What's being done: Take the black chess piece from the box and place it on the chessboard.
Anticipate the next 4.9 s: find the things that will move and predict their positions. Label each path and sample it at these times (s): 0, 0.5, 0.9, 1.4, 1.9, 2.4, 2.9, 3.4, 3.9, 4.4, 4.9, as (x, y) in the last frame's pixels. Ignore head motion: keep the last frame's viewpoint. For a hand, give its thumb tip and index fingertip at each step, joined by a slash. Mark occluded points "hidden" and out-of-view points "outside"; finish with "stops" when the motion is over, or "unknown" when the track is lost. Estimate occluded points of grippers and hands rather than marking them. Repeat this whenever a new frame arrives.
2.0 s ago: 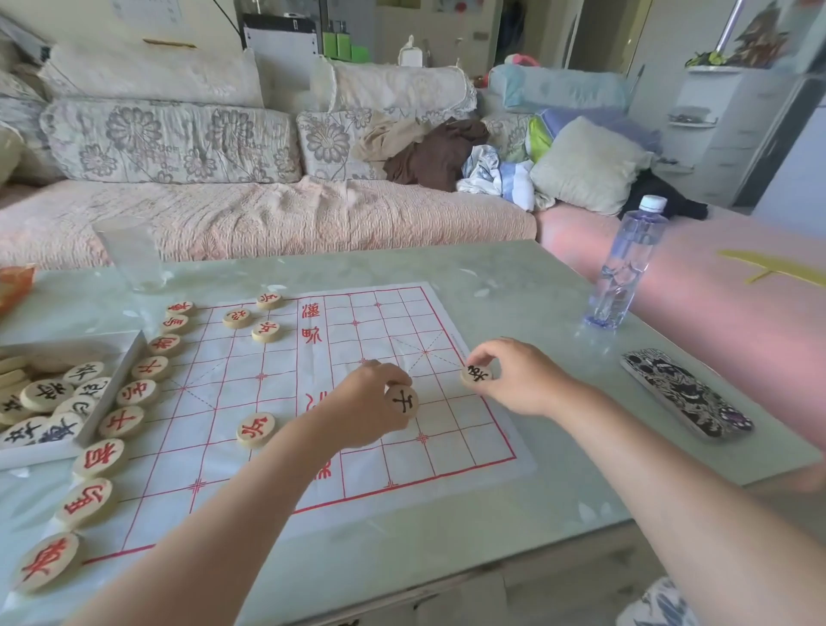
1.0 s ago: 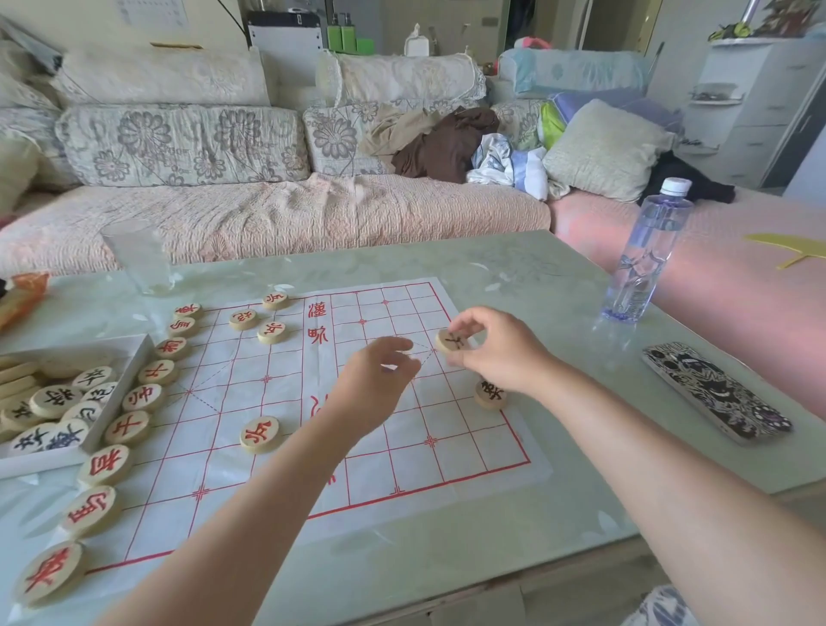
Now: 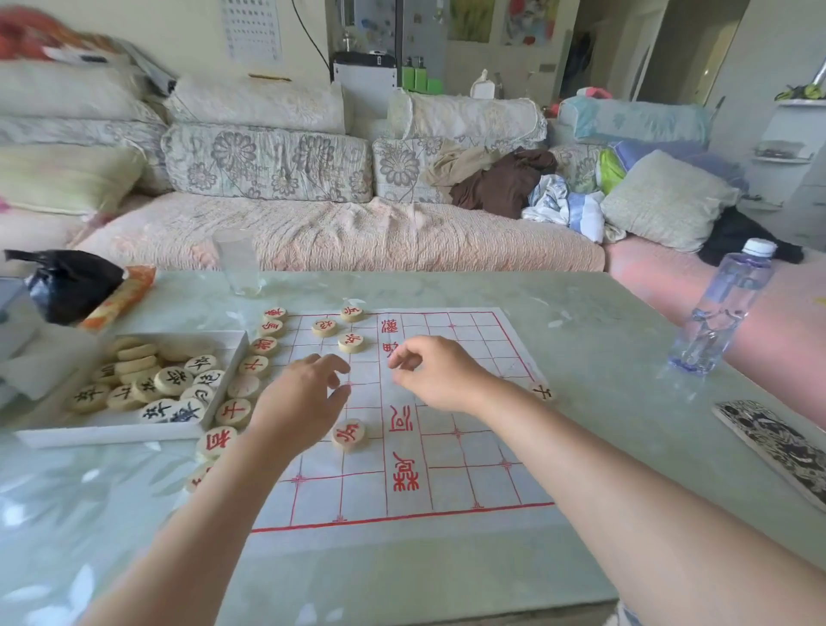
black general chess piece: (173, 379) (167, 378) (163, 378) (116, 373) (95, 381) (233, 360) (372, 392) (402, 371) (472, 352) (530, 365) hidden
black soldier chess piece: hidden hidden hidden hidden (164, 384) (304, 350) (451, 366) (435, 376) (441, 374) stops
left hand: (348, 380)/(349, 365) (157, 384)/(166, 367) (130, 407)/(142, 377) (89, 367)/(96, 347) (63, 374)/(77, 356) (212, 350)/(228, 334) (356, 377)/(371, 364) (398, 367)/(395, 361) (431, 368)/(435, 362) (450, 367)/(460, 369) (424, 366)/(423, 352)
right hand: (395, 372)/(391, 368) (208, 386)/(195, 373) (138, 383)/(154, 371) (106, 392)/(94, 361) (132, 393)/(128, 377) (257, 363)/(272, 353) (438, 379)/(434, 362) (428, 361)/(418, 350) (465, 355)/(472, 347) (522, 362)/(532, 362) (482, 349)/(475, 354)

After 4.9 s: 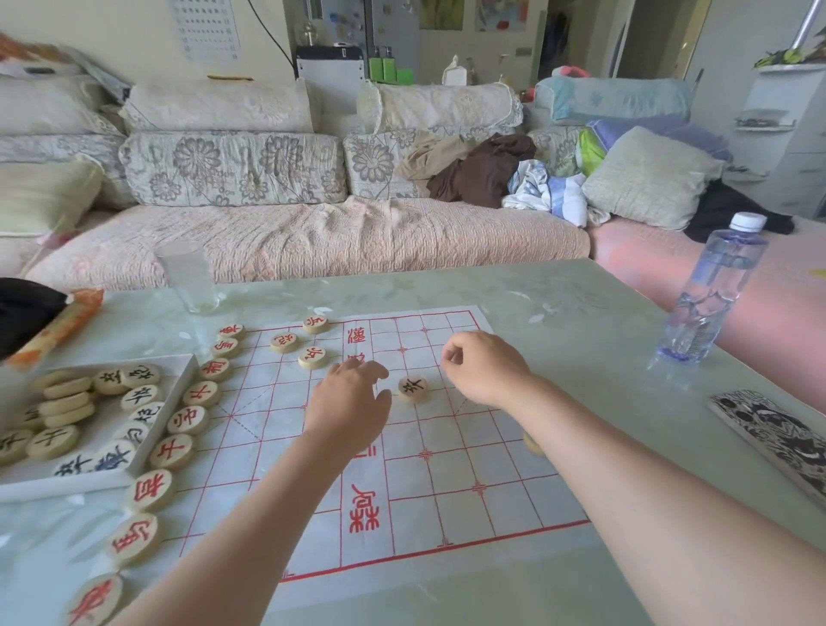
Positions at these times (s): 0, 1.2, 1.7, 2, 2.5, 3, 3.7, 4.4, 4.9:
black cannon chess piece: hidden hidden (101, 404) (72, 417) (94, 415) (229, 393) (374, 414) (406, 343) (405, 342)
black horse chess piece: hidden hidden (117, 440) (118, 433) (120, 423) (272, 378) (438, 428) (478, 316) (470, 320)
left hand: (386, 382)/(386, 365) (94, 432)/(114, 425) (69, 397)/(80, 384) (39, 413)/(51, 399) (56, 410)/(77, 388) (199, 380)/(217, 360) (364, 390)/(380, 387) (394, 331)/(400, 324) (393, 332)/(400, 324)
right hand: (450, 357)/(444, 364) (135, 406)/(132, 387) (101, 391)/(103, 376) (152, 417)/(98, 434) (132, 410)/(118, 414) (291, 369)/(268, 362) (430, 451)/(424, 410) (470, 319)/(476, 310) (463, 324)/(467, 319)

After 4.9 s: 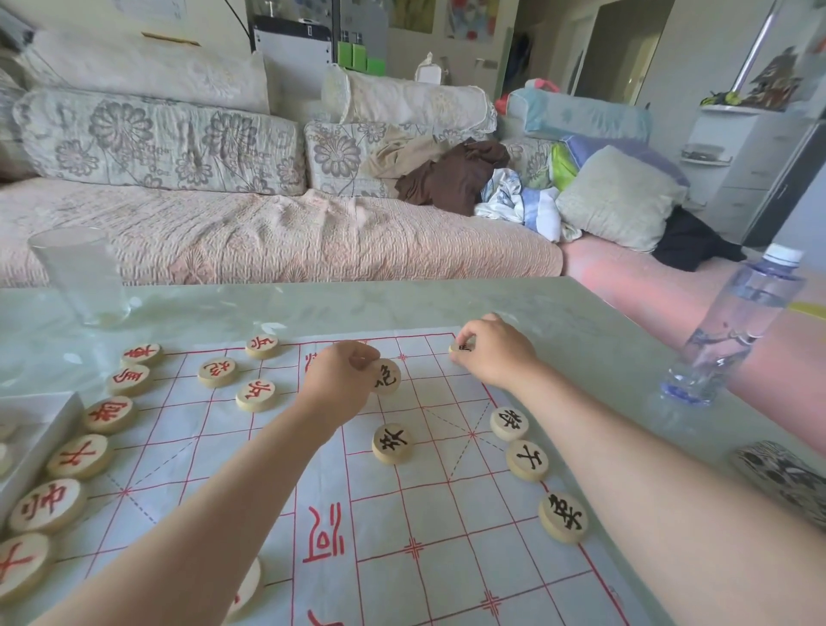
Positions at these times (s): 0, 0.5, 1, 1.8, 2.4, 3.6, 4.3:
black cannon chess piece: (383, 376) (384, 349) (408, 346) (400, 355) stops
black soldier chess piece: outside outside outside outside outside outside (61, 469)
left hand: (369, 365)/(378, 354) (371, 347)/(368, 348) (376, 393)/(375, 371) (192, 382)/(199, 368) outside outside outside
right hand: (453, 353)/(457, 347) (372, 367)/(376, 346) (394, 349)/(404, 341) (228, 380)/(226, 373) outside outside outside/(37, 444)

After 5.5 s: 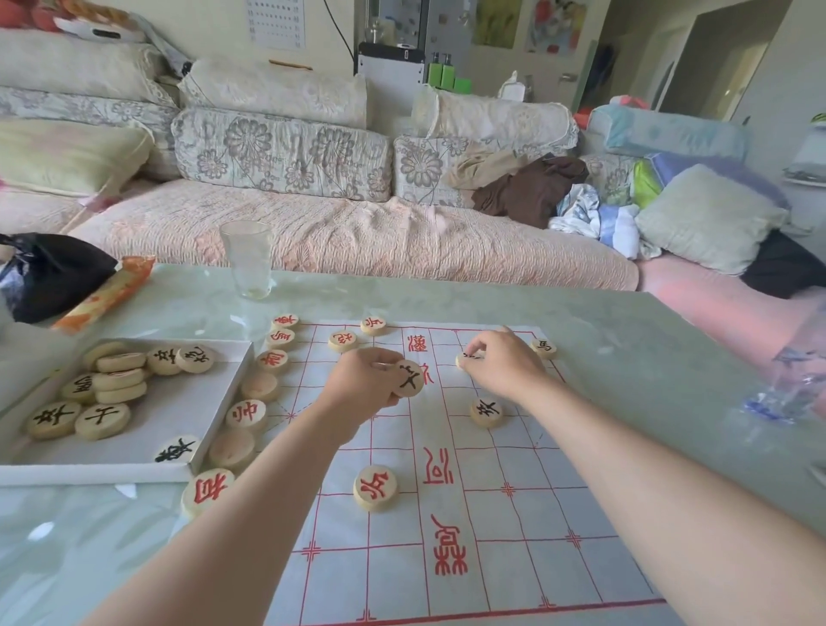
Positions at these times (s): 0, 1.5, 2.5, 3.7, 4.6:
black soldier chess piece: (407, 378) (457, 327) stops
black chariot chess piece: (176, 450) (176, 450) (176, 450) (98, 386) (296, 385)
black cannon chess piece: (195, 358) (195, 358) (195, 358) (191, 358) (339, 356)
left hand: (398, 370)/(404, 359) (433, 373)/(420, 347) (151, 382)/(176, 372) (69, 369)/(94, 363) (283, 366)/(294, 368)
right hand: (464, 357)/(467, 355) (447, 332)/(457, 325) (198, 411)/(186, 397) (201, 369)/(176, 345) (313, 380)/(331, 345)

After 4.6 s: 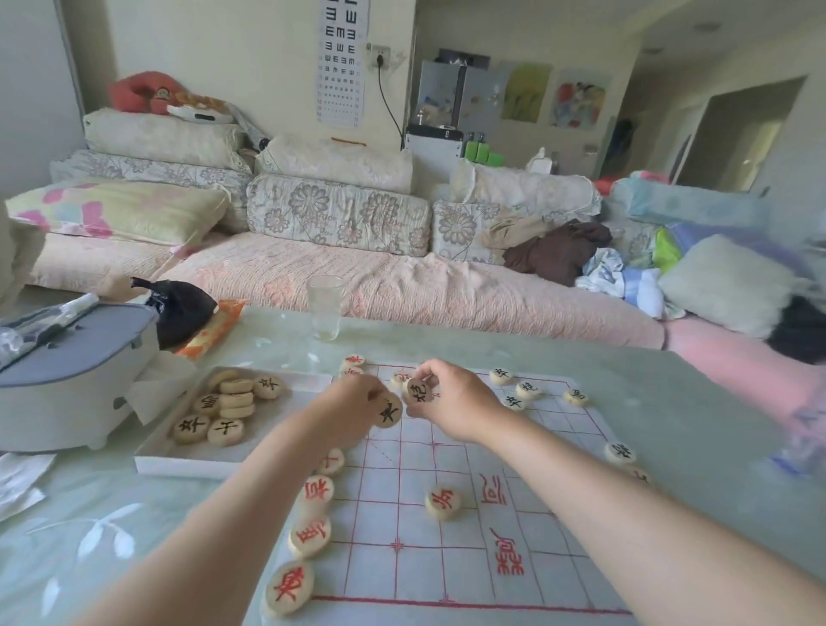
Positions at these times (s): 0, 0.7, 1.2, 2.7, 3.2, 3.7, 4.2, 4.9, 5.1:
black chariot chess piece: (386, 410) (527, 504) (560, 503) (736, 612) hidden hidden hidden hidden hidden
black cannon chess piece: (419, 390) (603, 488) (619, 554) hidden (617, 557) stops
black soldier chess piece: (266, 386) (266, 386) (266, 386) (266, 386) (266, 386) (266, 386) (270, 384) (279, 406) (283, 403)
black advisor chess piece: (226, 431) (226, 431) (226, 431) (226, 431) (226, 431) (226, 431) (226, 431) (241, 443) (238, 436)
left hand: (379, 394)/(383, 398) (526, 483)/(534, 482) (561, 492)/(558, 486) (632, 553)/(635, 540) (479, 481)/(484, 469) (246, 437)/(251, 432) (214, 426)/(225, 414) (247, 442)/(237, 432) (238, 431)/(234, 416)
right hand: (401, 407)/(413, 380) (602, 501)/(603, 480) (633, 563)/(626, 539) (733, 590)/(741, 586) (546, 490)/(537, 483) (308, 436)/(295, 425) (276, 396)/(262, 371) (263, 419)/(269, 401) (268, 420)/(266, 392)

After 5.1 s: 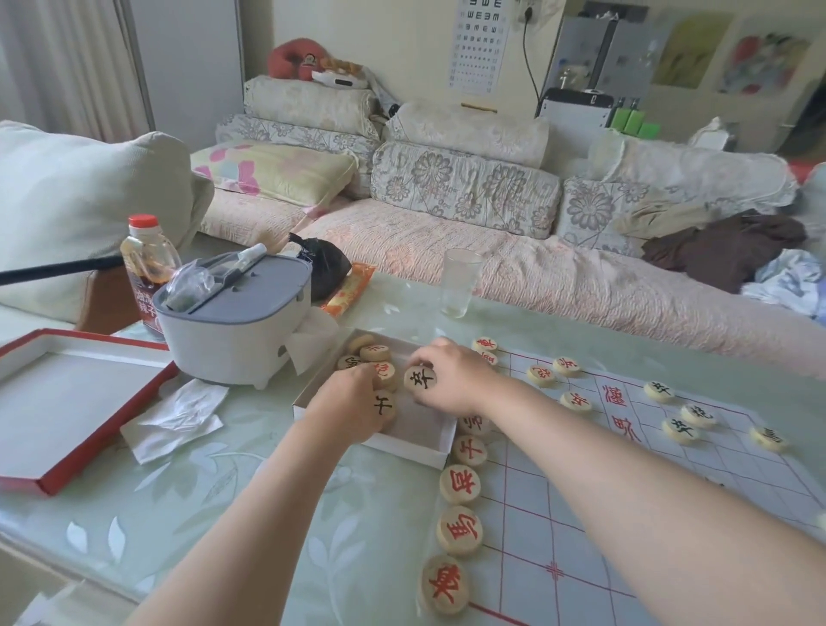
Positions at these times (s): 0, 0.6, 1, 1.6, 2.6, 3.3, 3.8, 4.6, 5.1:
black soldier chess piece: (421, 378) (602, 433) (735, 483) (767, 572) (775, 587) (775, 587) (775, 587) (775, 587) hidden
black advisor chess piece: (382, 405) (558, 432) (667, 494) (682, 518) outside (813, 490) stops
red cannon chess piece: (382, 372) (382, 372) (382, 372) (382, 372) (382, 372) (382, 372) (382, 372) (379, 371) (404, 364)
left hand: (383, 400)/(378, 383) (562, 420)/(573, 409) (680, 477)/(687, 477) (691, 502)/(716, 503) (766, 473)/(763, 458) (738, 484)/(737, 477) (622, 407)/(622, 395) (352, 387)/(366, 373) (366, 370)/(371, 350)
right hand: (411, 395)/(407, 364) (594, 452)/(587, 413) (730, 499)/(731, 462) (793, 610)/(779, 562) outside outside/(823, 488) (654, 423)/(649, 422) (366, 376)/(377, 362) (388, 379)/(398, 357)

